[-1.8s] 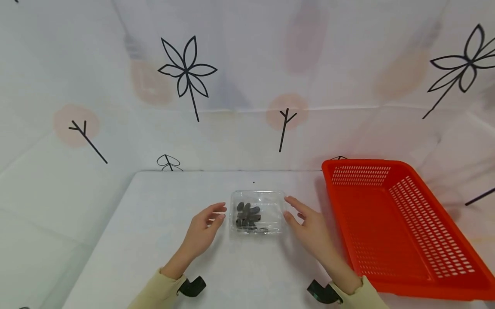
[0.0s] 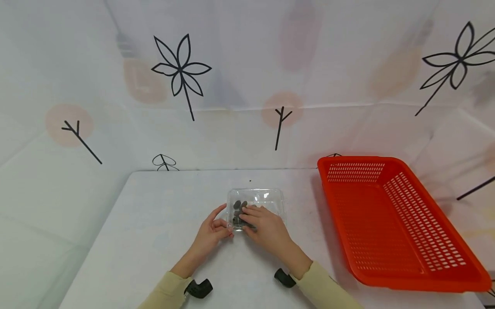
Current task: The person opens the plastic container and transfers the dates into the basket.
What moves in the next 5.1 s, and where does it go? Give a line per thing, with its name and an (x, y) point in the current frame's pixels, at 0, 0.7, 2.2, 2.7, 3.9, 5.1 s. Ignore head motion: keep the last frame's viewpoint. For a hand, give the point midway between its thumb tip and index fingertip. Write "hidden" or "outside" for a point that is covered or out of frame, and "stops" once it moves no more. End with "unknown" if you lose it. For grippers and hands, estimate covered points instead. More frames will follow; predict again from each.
right hand: (248, 224) (248, 223) (269, 213) (279, 215) (289, 183) (288, 197)

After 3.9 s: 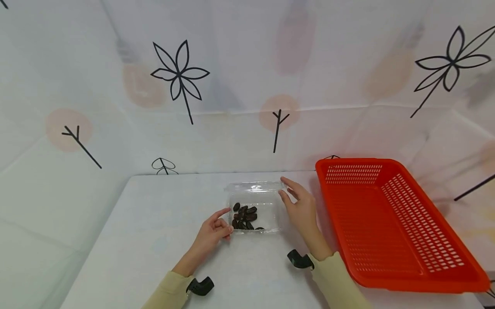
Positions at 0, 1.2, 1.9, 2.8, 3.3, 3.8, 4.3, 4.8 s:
dark brown date: (252, 209) (252, 209) (252, 209) hidden hidden (252, 216) (257, 205) (285, 188)
right hand: (287, 185) (287, 200) (262, 197) (260, 214) (260, 218) (260, 217) (264, 206) (291, 188)

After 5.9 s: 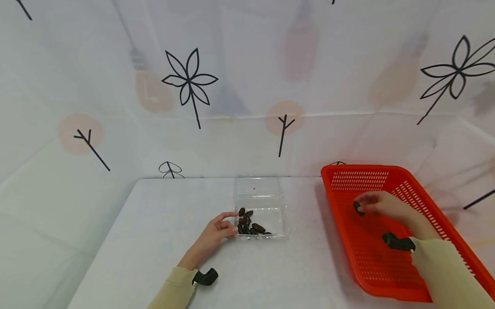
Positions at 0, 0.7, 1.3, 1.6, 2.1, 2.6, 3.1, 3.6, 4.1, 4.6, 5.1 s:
dark brown date: (359, 209) (338, 205) stops
dark brown date: (258, 227) (258, 227) (258, 227) (258, 227) (258, 227) (258, 227) (259, 228) (260, 229) (261, 216) (285, 190) (336, 181)
right hand: (365, 207) (364, 199) (317, 180) (293, 187) (267, 208) (265, 222) (267, 228) (266, 230) (266, 217) (290, 189) (342, 179)

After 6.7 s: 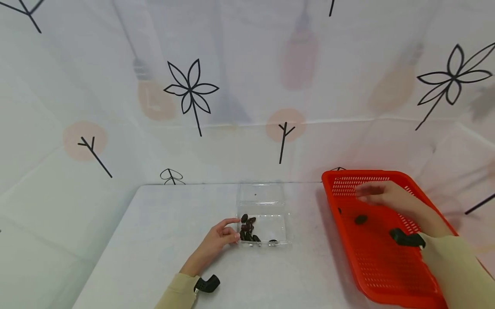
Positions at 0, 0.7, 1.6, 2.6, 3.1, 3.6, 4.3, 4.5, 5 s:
dark brown date: (273, 241) (273, 241) (273, 241) (273, 241) (279, 242) (281, 244) (282, 243) (283, 242) (275, 230)
right hand: (367, 196) (321, 191) (276, 214) (278, 241) (279, 242) (279, 240) (285, 245) (283, 245) (277, 229)

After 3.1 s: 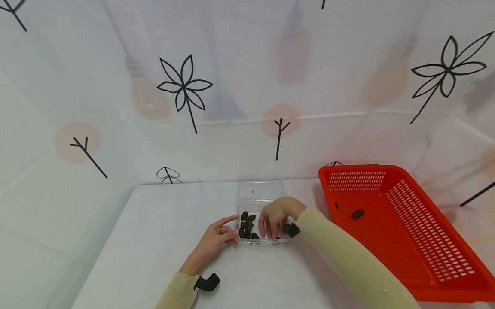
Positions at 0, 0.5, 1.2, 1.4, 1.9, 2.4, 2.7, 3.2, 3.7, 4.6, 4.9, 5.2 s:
dark brown date: (276, 239) (278, 240) (279, 239) (280, 238) (271, 227) (282, 213) (307, 199) (357, 202) (375, 217) (361, 223) stops
right hand: (276, 239) (276, 236) (282, 241) (280, 241) (273, 226) (285, 211) (311, 197) (363, 199) (381, 214) (349, 192) (314, 191) (291, 198)

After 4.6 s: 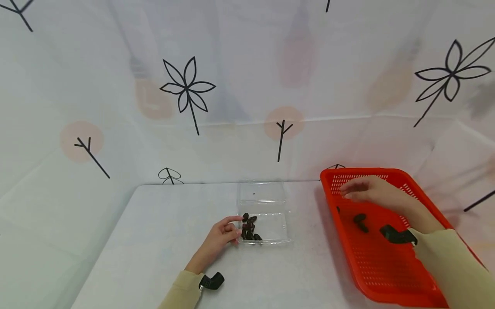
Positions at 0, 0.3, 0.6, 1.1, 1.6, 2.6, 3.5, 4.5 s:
dark brown date: hidden hidden hidden hidden hidden (255, 234) (294, 202) (373, 216)
right hand: (351, 195) (316, 193) (293, 200) (267, 215) (260, 229) (263, 234) (301, 202) (382, 216)

